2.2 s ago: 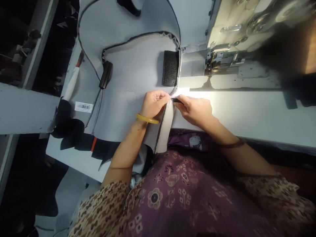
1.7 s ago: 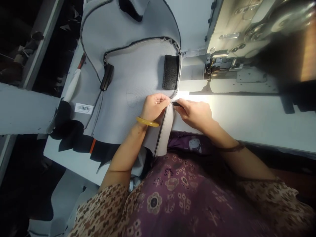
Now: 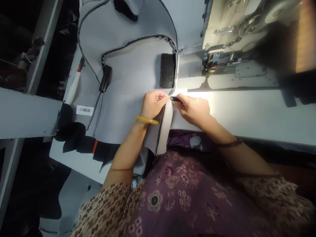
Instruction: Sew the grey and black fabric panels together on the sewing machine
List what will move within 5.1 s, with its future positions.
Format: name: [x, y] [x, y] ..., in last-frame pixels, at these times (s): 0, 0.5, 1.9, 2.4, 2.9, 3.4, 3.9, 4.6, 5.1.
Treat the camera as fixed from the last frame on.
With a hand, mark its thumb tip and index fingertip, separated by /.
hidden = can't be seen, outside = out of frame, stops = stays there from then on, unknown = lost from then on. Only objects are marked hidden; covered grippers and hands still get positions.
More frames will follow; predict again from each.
grey and black fabric cover: [125, 84] [125, 84] [125, 79] [125, 92] [123, 95] [123, 98] stops
blue thread snips: [178, 100] [178, 101] [205, 98] [216, 99] stops
left hand: [169, 97]/[169, 100] [169, 97]/[169, 100] [163, 109]/[164, 101] [189, 115]/[188, 110] [182, 127]/[188, 119] [184, 127]/[190, 116] [184, 126]/[190, 114] [184, 125]/[189, 115] [184, 124]/[188, 115]
right hand: [175, 102]/[178, 102] [175, 103]/[178, 102] [206, 104]/[210, 96] unknown

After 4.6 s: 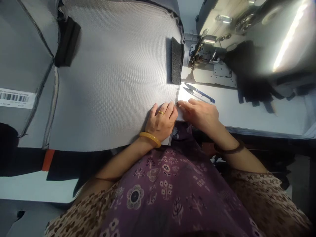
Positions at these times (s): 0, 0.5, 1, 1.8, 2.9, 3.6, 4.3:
right hand: [187, 107]/[182, 107] [187, 107]/[182, 107] [186, 106]/[181, 106] [185, 104]/[178, 101] [185, 107]/[181, 107] [188, 104]/[180, 100] [186, 107]/[180, 105]

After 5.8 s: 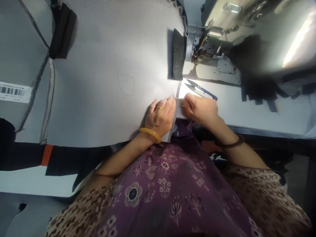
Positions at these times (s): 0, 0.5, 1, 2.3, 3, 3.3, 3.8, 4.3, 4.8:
blue thread snips: [201, 90] [201, 90] [201, 90] [201, 90] [201, 90] [208, 88] [184, 129] [183, 130] [214, 93]
awl with orange-brown handle: [183, 99] [182, 99] [182, 98] hidden hidden [212, 100] [197, 130] [195, 130] hidden
left hand: [172, 112]/[177, 99] [172, 112]/[177, 98] [171, 112]/[177, 98] [171, 109]/[176, 97] [174, 109]/[175, 117] [169, 105]/[173, 113] [169, 104]/[171, 113] [167, 103]/[169, 113] [199, 129]/[188, 129]
right hand: [183, 99]/[186, 103] [184, 99]/[186, 102] [185, 99]/[186, 103] [208, 85]/[211, 105] [203, 95]/[211, 92] [212, 97]/[209, 101] [187, 139]/[190, 139] [184, 138]/[190, 141] [207, 101]/[210, 92]

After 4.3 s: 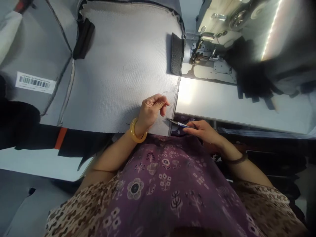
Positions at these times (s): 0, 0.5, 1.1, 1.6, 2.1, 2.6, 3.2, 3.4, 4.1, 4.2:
grey and black fabric cover: [108, 70] [108, 70] [108, 67] [108, 66] [112, 69] [115, 61] [115, 58] [115, 58] [117, 56] [117, 56]
blue thread snips: [182, 124] [210, 90] [213, 90] stops
awl with orange-brown handle: [193, 124] hidden hidden hidden hidden [190, 102] stops
left hand: [166, 94]/[167, 105] [190, 110]/[182, 115] [171, 85]/[177, 82] [167, 89]/[175, 84] [178, 77]/[175, 83] [183, 91]/[174, 84] [169, 88]/[172, 85] stops
right hand: [182, 130]/[188, 135] [203, 96]/[206, 89] [178, 82]/[185, 89] [182, 76]/[194, 78] [192, 74]/[193, 70] [180, 91]/[178, 85] [180, 92]/[180, 85] stops

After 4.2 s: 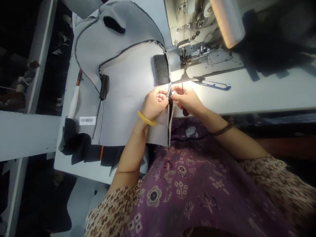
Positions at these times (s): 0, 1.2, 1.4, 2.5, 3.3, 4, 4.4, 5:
grey and black fabric cover: [119, 91] [119, 91] [119, 91] [111, 99] [121, 90] [129, 80] [131, 79] [130, 78]
awl with orange-brown handle: [185, 105] [201, 98] hidden hidden hidden hidden hidden hidden
left hand: [165, 100]/[167, 94] [161, 99]/[164, 99] [156, 104]/[159, 104] [158, 111]/[159, 111] [173, 87]/[178, 82] [175, 74]/[179, 72] [179, 70]/[181, 70] [179, 71]/[181, 72]
right hand: [173, 98]/[172, 93] [184, 101]/[184, 100] [171, 104]/[171, 102] [186, 112]/[181, 108] [187, 95]/[181, 95] [188, 85]/[182, 85] [194, 80]/[187, 79] [194, 82]/[185, 80]

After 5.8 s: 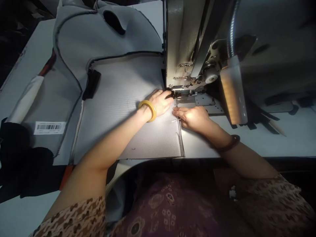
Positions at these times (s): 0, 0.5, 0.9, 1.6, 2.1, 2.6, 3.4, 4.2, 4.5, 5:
grey and black fabric cover: [111, 100] [111, 100] [115, 106] [115, 102] [118, 100] [115, 101] [113, 99] [111, 98] [111, 97] [114, 96]
left hand: [169, 102]/[169, 102] [174, 120]/[173, 112] [177, 158]/[178, 141] [171, 148]/[175, 141] [173, 151]/[177, 144] [170, 116]/[173, 111] [173, 112]/[174, 111] [172, 110]/[173, 108] [171, 110]/[173, 107] [173, 121]/[175, 114]
right hand: [182, 118]/[173, 113] [195, 116]/[195, 107] [187, 130]/[185, 128] [181, 124]/[176, 123] [180, 122]/[176, 124] [180, 121]/[178, 123] [180, 122]/[178, 124] [179, 121]/[177, 121] stops

